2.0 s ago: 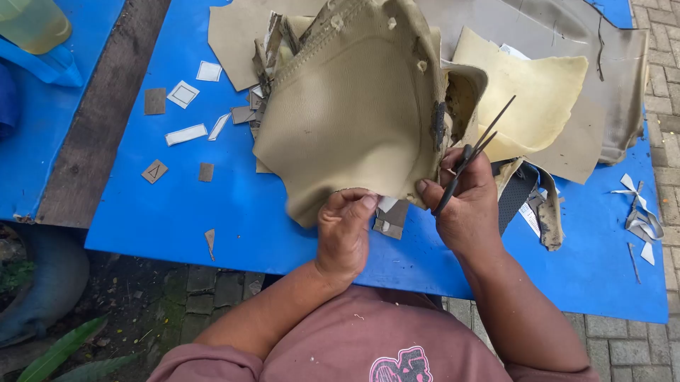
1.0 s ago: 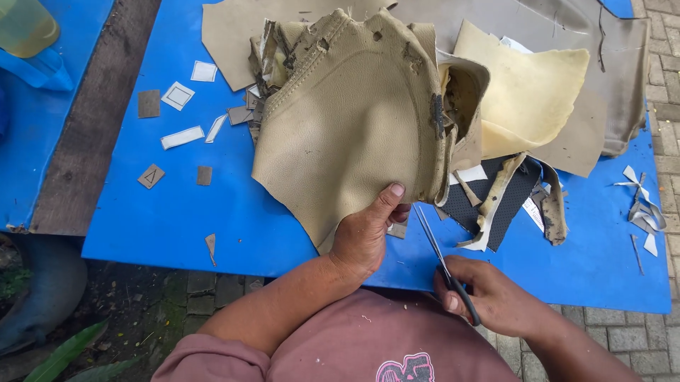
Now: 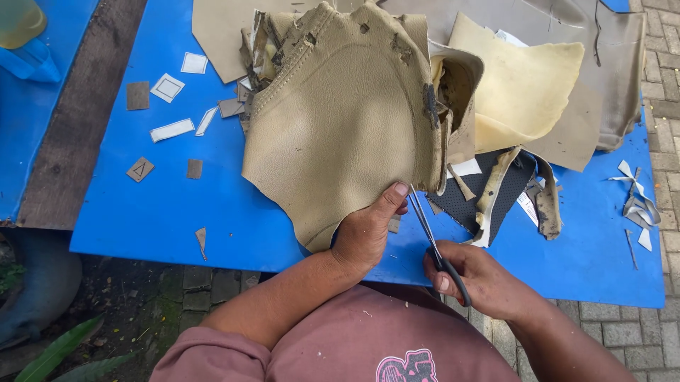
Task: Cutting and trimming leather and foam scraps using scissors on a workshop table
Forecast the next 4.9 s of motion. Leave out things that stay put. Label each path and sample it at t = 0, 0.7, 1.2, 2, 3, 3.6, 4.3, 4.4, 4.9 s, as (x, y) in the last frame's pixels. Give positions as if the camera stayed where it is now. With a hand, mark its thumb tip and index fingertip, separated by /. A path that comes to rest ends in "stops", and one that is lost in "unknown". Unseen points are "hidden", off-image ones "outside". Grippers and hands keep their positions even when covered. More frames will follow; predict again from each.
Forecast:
scissors with black and orange handles: (436, 249) (426, 221) (424, 216) (420, 209) (405, 210) (402, 212) (394, 200) (392, 202) (401, 201)
stitched beige leather seat cover: (342, 119) (343, 125) (342, 127) (344, 126) (352, 129) (349, 130) (344, 114) (345, 113) (356, 120)
left hand: (401, 187)/(410, 206) (404, 205)/(407, 212) (406, 203)/(409, 211) (410, 216)/(416, 212) (381, 173)/(384, 198) (375, 177)/(380, 203) (342, 165)/(366, 154) (346, 151)/(356, 142) (377, 149)/(384, 144)
right hand: (439, 278)/(438, 285) (422, 241)/(424, 258) (423, 239)/(425, 256) (419, 228)/(424, 248) (405, 237)/(397, 250) (394, 231)/(391, 251) (395, 212)/(391, 238) (390, 217)/(389, 241) (399, 222)/(389, 237)

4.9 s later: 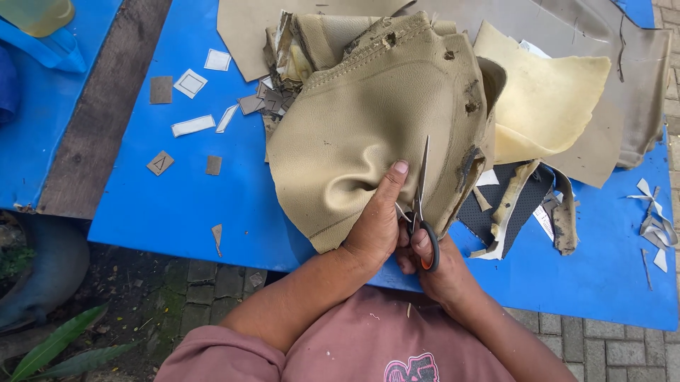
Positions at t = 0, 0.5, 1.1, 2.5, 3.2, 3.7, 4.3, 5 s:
scissors with black and orange handles: (419, 208) (420, 205) (414, 201) (417, 193) (436, 204) (432, 205) (448, 198) (433, 206)
stitched beige leather seat cover: (379, 125) (382, 125) (379, 118) (375, 128) (389, 132) (387, 132) (390, 138) (386, 122)
left hand: (399, 155)/(406, 151) (401, 172)/(413, 181) (403, 148)/(405, 137) (410, 179)/(416, 186) (422, 177)/(428, 196) (420, 197)/(420, 210) (433, 195)/(431, 218) (420, 160)/(423, 152)
right hand: (417, 229)/(404, 243) (418, 223)/(409, 234) (410, 223)/(407, 232) (422, 211)/(404, 229) (450, 216)/(407, 240) (429, 222)/(415, 246) (463, 210)/(426, 234) (434, 225)/(409, 244)

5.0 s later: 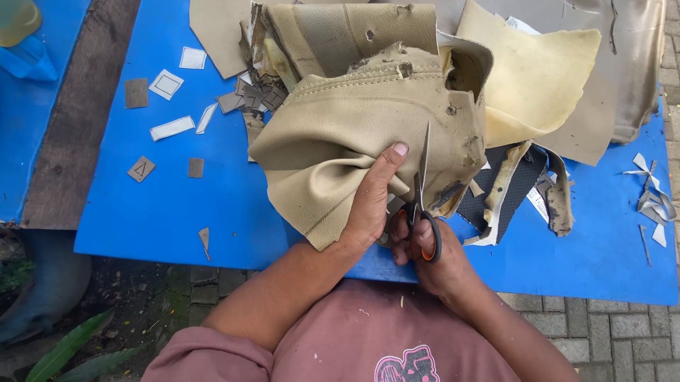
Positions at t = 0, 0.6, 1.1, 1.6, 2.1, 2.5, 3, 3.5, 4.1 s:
left hand: (404, 152)/(408, 143) (405, 159)/(407, 164) (402, 173)/(401, 189) (414, 175)/(410, 194) (401, 167)/(400, 190) (413, 175)/(415, 194) (413, 167)/(418, 185) (420, 166)/(428, 181) (408, 158)/(419, 171)
right hand: (420, 217)/(398, 237) (416, 214)/(401, 237) (425, 206)/(396, 230) (438, 202)/(399, 226) (427, 211)/(393, 227) (420, 215)/(397, 227) (431, 208)/(389, 220) (413, 216)/(397, 231) (429, 215)/(390, 230)

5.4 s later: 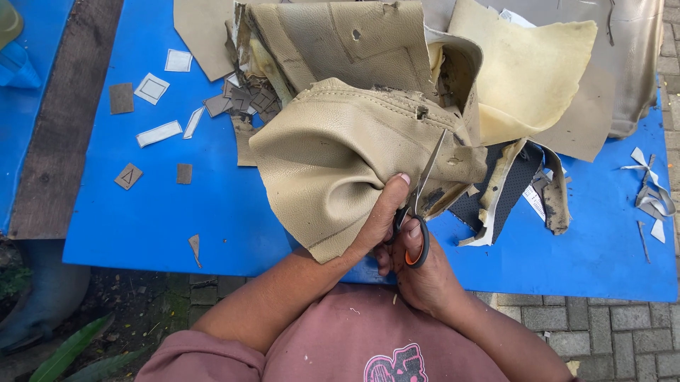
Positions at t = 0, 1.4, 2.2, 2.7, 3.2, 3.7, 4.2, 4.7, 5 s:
scissors with black and orange handles: (415, 201) (446, 252) (411, 148) (404, 112) (410, 114) (415, 112) (416, 111) (419, 107) (417, 104)
stitched beige leather seat cover: (363, 121) (361, 116) (346, 75) (348, 84) (354, 90) (357, 93) (358, 93) (355, 89) (351, 85)
left hand: (411, 175)/(407, 192) (391, 156)/(388, 163) (371, 59)/(373, 63) (369, 76)/(372, 76) (326, 111)/(333, 108) (326, 137)/(334, 131) (326, 142)/(337, 133) (368, 85)/(381, 77) (376, 65)/(392, 58)
right hand: (411, 222)/(386, 237) (446, 288)/(422, 293) (412, 158)/(398, 197) (400, 130)/(388, 163) (405, 137)/(394, 168) (416, 129)/(394, 166) (415, 128)/(396, 165) (444, 114)/(401, 161) (441, 112)/(403, 162)

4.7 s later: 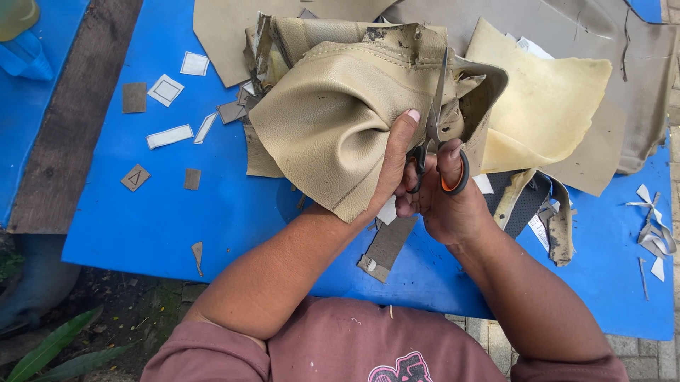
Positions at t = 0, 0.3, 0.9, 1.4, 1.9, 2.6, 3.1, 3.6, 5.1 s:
scissors with black and orange handles: (432, 133) (430, 129) (567, 183) (603, 207) (565, 104) (515, 125) (569, 152) (464, 172) (397, 303)
stitched beige leather seat cover: (369, 108) (365, 106) (449, 56) (383, 152) (391, 137) (379, 144) (376, 142) (377, 148) (384, 143)
left hand: (382, 107)/(394, 97) (393, 89)/(408, 81) (436, 32)/(502, 9) (341, 170)/(396, 126) (333, 176)/(337, 161) (309, 162)/(292, 139) (398, 272)/(408, 261) (393, 219)/(391, 212) (405, 225)/(408, 223)
right hand: (457, 142)/(409, 184) (455, 140)/(411, 185) (616, 268)/(504, 267) (572, 227)/(515, 217) (515, 124)/(555, 107) (477, 143)/(504, 137) (499, 166)/(540, 164) (445, 177)/(478, 175) (409, 341)/(372, 336)

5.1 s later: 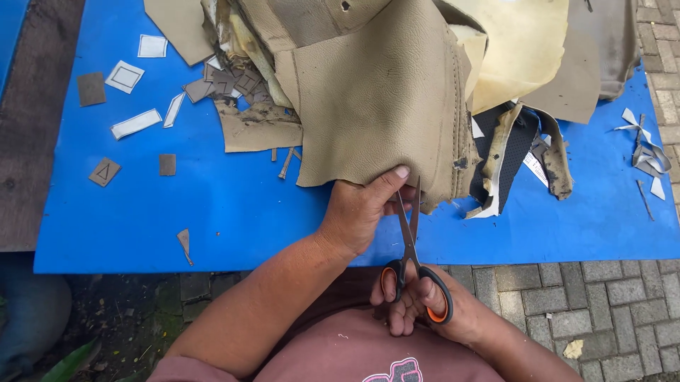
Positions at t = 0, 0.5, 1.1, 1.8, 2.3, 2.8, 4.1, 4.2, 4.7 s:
scissors with black and orange handles: (410, 253) (423, 229) (456, 219) (442, 226) (443, 222) (439, 224) (444, 208) stops
left hand: (405, 171)/(408, 170) (401, 184)/(401, 172) (446, 200)/(439, 232) (418, 191)/(419, 189) (421, 198)/(425, 201) (422, 203)/(424, 219) (429, 161)/(416, 140) (436, 161)/(422, 137) (435, 165)/(422, 160)
right hand: (430, 283)/(389, 295) (439, 262)/(400, 278) (500, 252)/(418, 259) (463, 257)/(433, 267) (467, 255)/(435, 267) (456, 259)/(431, 270) (460, 240)/(432, 251) stops

